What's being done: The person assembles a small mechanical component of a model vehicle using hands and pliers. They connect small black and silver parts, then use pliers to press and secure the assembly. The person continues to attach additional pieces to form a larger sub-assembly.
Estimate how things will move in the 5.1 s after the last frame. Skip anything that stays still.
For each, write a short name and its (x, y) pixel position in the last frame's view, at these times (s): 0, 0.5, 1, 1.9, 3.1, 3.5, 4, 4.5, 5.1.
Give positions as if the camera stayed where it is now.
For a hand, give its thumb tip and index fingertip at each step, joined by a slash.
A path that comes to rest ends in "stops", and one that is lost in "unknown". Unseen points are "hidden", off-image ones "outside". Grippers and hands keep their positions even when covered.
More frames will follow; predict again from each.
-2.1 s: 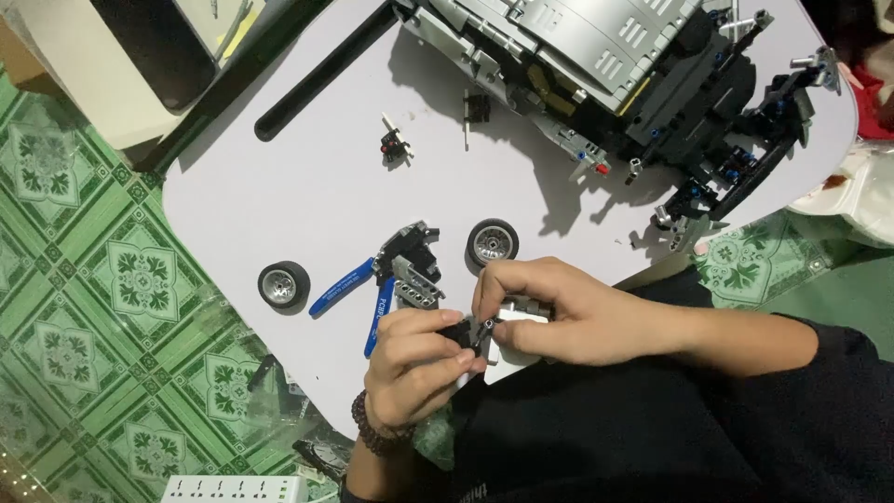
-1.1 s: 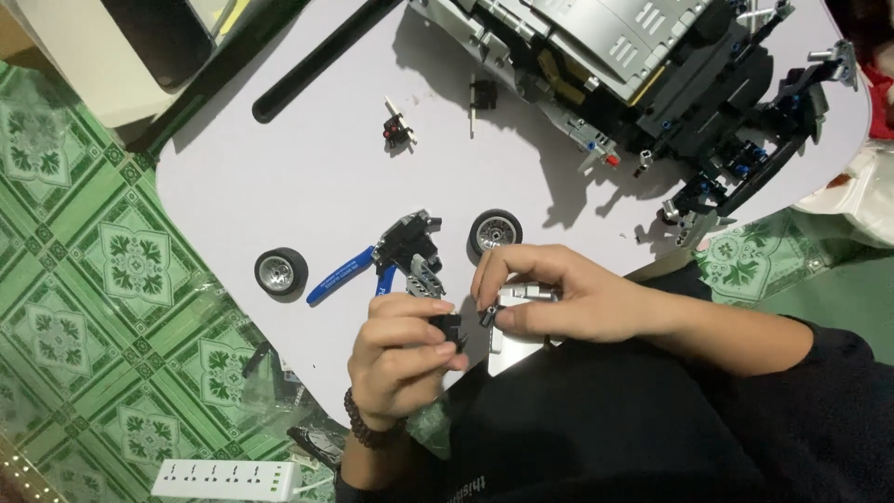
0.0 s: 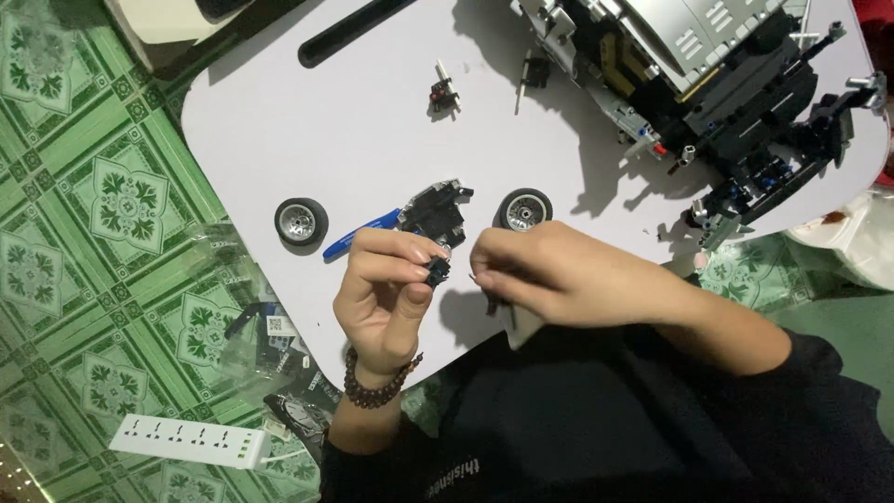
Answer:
silver panel assembly with black block: (436, 271) (461, 278) (463, 283) (479, 289) (414, 264) (407, 261) (405, 261) (392, 260) (413, 250)
silver panel assembly with small black connector: (520, 321) (526, 330) (518, 327) (542, 332) hidden hidden hidden hidden (507, 302)
tiny white pin: (474, 278) (483, 289) hidden hidden (493, 242) hidden hidden hidden (451, 259)
left hand: (424, 281)/(424, 276) (454, 291)/(453, 284) (465, 290)/(466, 273) (479, 285)/(484, 278) (362, 223)/(388, 219) (355, 229)/(376, 227) (361, 232)/(382, 230) (326, 225)/(361, 210) (411, 249)/(389, 212)
right hand: (490, 276)/(478, 278) (497, 288)/(499, 300) (499, 288)/(501, 293) (518, 296)/(513, 302) (535, 271)/(521, 252) (517, 248)/(504, 243) (508, 242)/(497, 240) (507, 232)/(488, 229) (475, 264)/(468, 280)

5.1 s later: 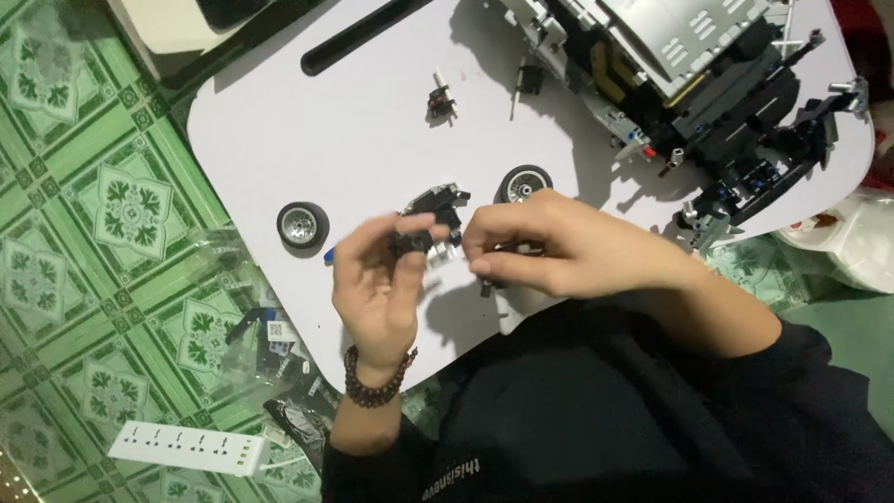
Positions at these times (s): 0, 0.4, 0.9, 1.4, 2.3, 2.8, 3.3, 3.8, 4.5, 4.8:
silver panel assembly with black block: (423, 247) (430, 266) (432, 265) (449, 278) (460, 276) (454, 279) (450, 274) (451, 274) (460, 282) (455, 282)
silver panel assembly with small black connector: (514, 296) (513, 281) (507, 288) (523, 309) (527, 294) (533, 292) (531, 283) (529, 275) (535, 287) (535, 289)
tiny white pin: (461, 254) (463, 266) (463, 257) (471, 263) (487, 275) (487, 269) (488, 269) (488, 269) (496, 276) (497, 275)
left hand: (422, 247)/(400, 211) (457, 268)/(433, 240) (452, 262)/(436, 238) (444, 280)/(460, 260) (468, 289)/(456, 275) (464, 286)/(453, 268) (465, 274)/(457, 253) (469, 270)/(464, 251) (483, 275)/(481, 256) (483, 275)/(475, 256)
right hand: (483, 260)/(476, 275) (478, 274)/(475, 278) (483, 268)/(473, 277) (489, 282)/(489, 297) (505, 275)/(501, 287) (506, 275)/(498, 288) (498, 272)/(500, 284) (503, 269)/(496, 283) (516, 274)/(503, 290) (511, 281)/(496, 285)

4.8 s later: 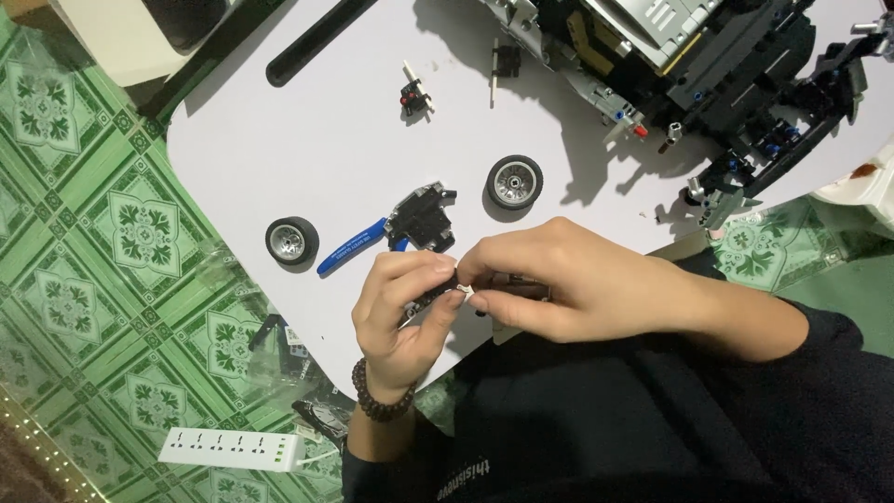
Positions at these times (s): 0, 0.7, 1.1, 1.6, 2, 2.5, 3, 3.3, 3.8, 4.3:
silver panel assembly with black block: (432, 295) (434, 280) (441, 283) (444, 288) (446, 289) (448, 293) (458, 300) (454, 300) (420, 278) (408, 313)
silver panel assembly with small black connector: (508, 302) (485, 306) (478, 297) (493, 311) (495, 304) (520, 319) (537, 304) (532, 285) hidden hidden
left hand: (461, 285)/(451, 267) (433, 292)/(428, 265) (446, 296)/(438, 281) (452, 300)/(444, 283) (453, 298)/(451, 278) (455, 294)/(460, 274) (470, 296)/(475, 274) (467, 296)/(471, 272) (438, 263)/(425, 242) (433, 272)/(425, 256)
right hand: (481, 297)/(469, 300) (471, 279)/(466, 290) (473, 273)/(471, 289) (480, 284)/(492, 307) (484, 278)/(489, 293) (500, 289)/(498, 308) (497, 297)/(521, 317) (494, 293)/(494, 295) (462, 261)/(439, 247) (455, 263)/(430, 259)

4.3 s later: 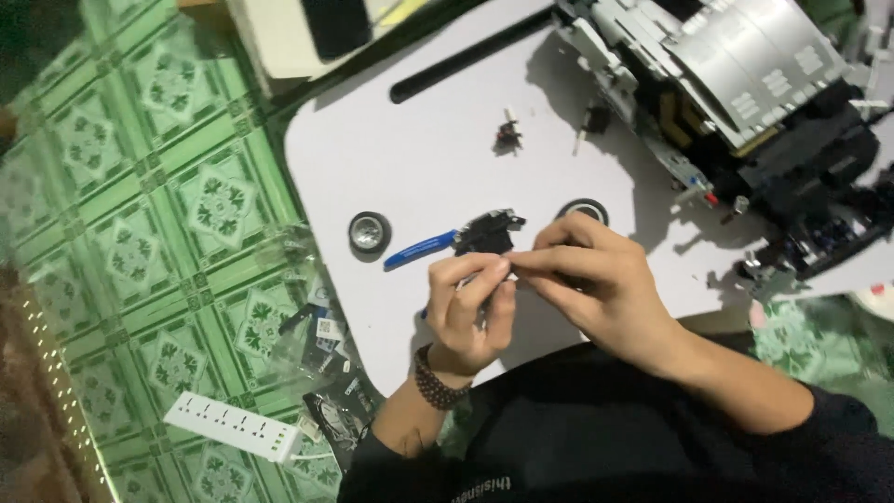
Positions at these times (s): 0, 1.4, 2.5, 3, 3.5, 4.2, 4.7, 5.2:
silver panel assembly with black block: (482, 307) (479, 288) (483, 282) (477, 305) (487, 287) (496, 298) (521, 298) (543, 276)
left hand: (509, 276)/(507, 260) (495, 276)/(489, 263) (494, 279)/(491, 260) (494, 284)/(500, 268) (493, 291)/(482, 275) (511, 302)/(501, 280) (534, 301)/(533, 283) (544, 318)/(533, 301)
right hand: (529, 273)/(511, 263) (518, 271)/(500, 256) (530, 260)/(503, 263) (526, 257)/(511, 264) (525, 274)/(507, 272) (526, 265)/(533, 277) (546, 273)/(567, 292) (570, 292)/(567, 289)

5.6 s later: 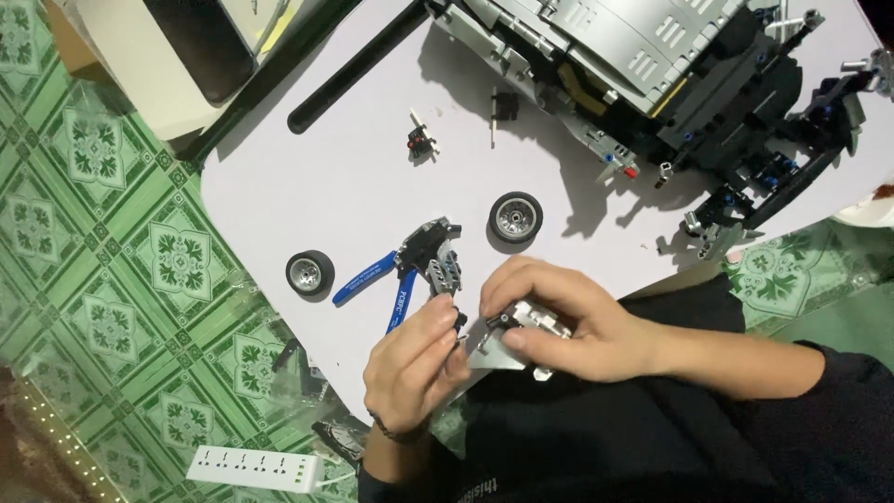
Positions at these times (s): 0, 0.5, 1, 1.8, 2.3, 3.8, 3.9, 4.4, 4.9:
silver panel assembly with black block: (447, 286) (443, 281) (445, 283) (454, 268) (453, 267) (471, 308) (474, 306) (461, 316) (471, 321)
silver panel assembly with small black connector: (513, 340) (504, 344) (512, 348) (509, 331) (509, 327) (514, 319) (514, 317) (527, 314) (536, 302)
left hand: (474, 349)/(451, 333) (479, 356)/(469, 357) (485, 362)/(483, 361) (485, 338)/(480, 328) (489, 337)/(482, 333) (479, 329)/(495, 282) (482, 328)/(497, 283) (490, 346)/(511, 317) (498, 341)/(485, 317)
right hand: (514, 341)/(494, 320) (506, 355)/(498, 325) (507, 347)/(501, 335) (499, 333)/(504, 323) (503, 327)/(495, 316) (505, 314)/(506, 304) (506, 314)/(506, 303) (511, 311)/(509, 301) (507, 310)/(502, 303)

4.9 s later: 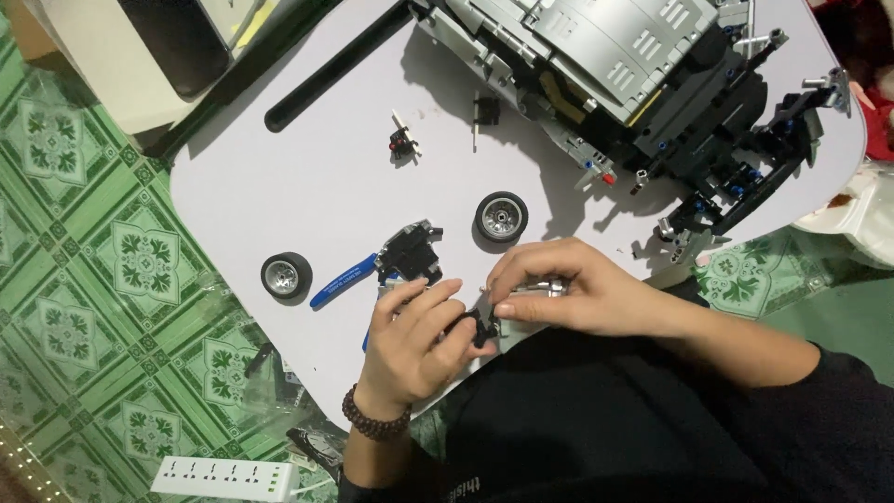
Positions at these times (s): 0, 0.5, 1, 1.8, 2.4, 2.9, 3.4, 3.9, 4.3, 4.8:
blue-handled pliers: (363, 271) (363, 271) (363, 271) (363, 271) (367, 298) (374, 353) (497, 461) (494, 486) (480, 475) (488, 457)
silver panel assembly with black block: (464, 326) (451, 316) (465, 325) (449, 294) (442, 288) stops
silver panel assembly with small black connector: (528, 305) (528, 301) (527, 301) (535, 302) (555, 294) (551, 311) (560, 339) (558, 342) (538, 345) (547, 355)
left hand: (491, 344)/(477, 321) (487, 321)/(485, 326) (492, 342)/(480, 311) (481, 305)/(457, 277) (405, 333)/(353, 271) (392, 385)/(348, 331) (478, 473)/(453, 396) (476, 485)/(454, 404) (471, 467)/(443, 389) (465, 444)/(453, 370)
right hand: (500, 313)/(494, 306) (501, 312)/(493, 304) (504, 315)/(484, 293) (520, 285)/(507, 286) (547, 275)/(523, 267) (549, 298)/(523, 286) (560, 336)/(539, 318) (557, 339)/(538, 320) (548, 338)/(523, 318) (538, 335)/(521, 340)

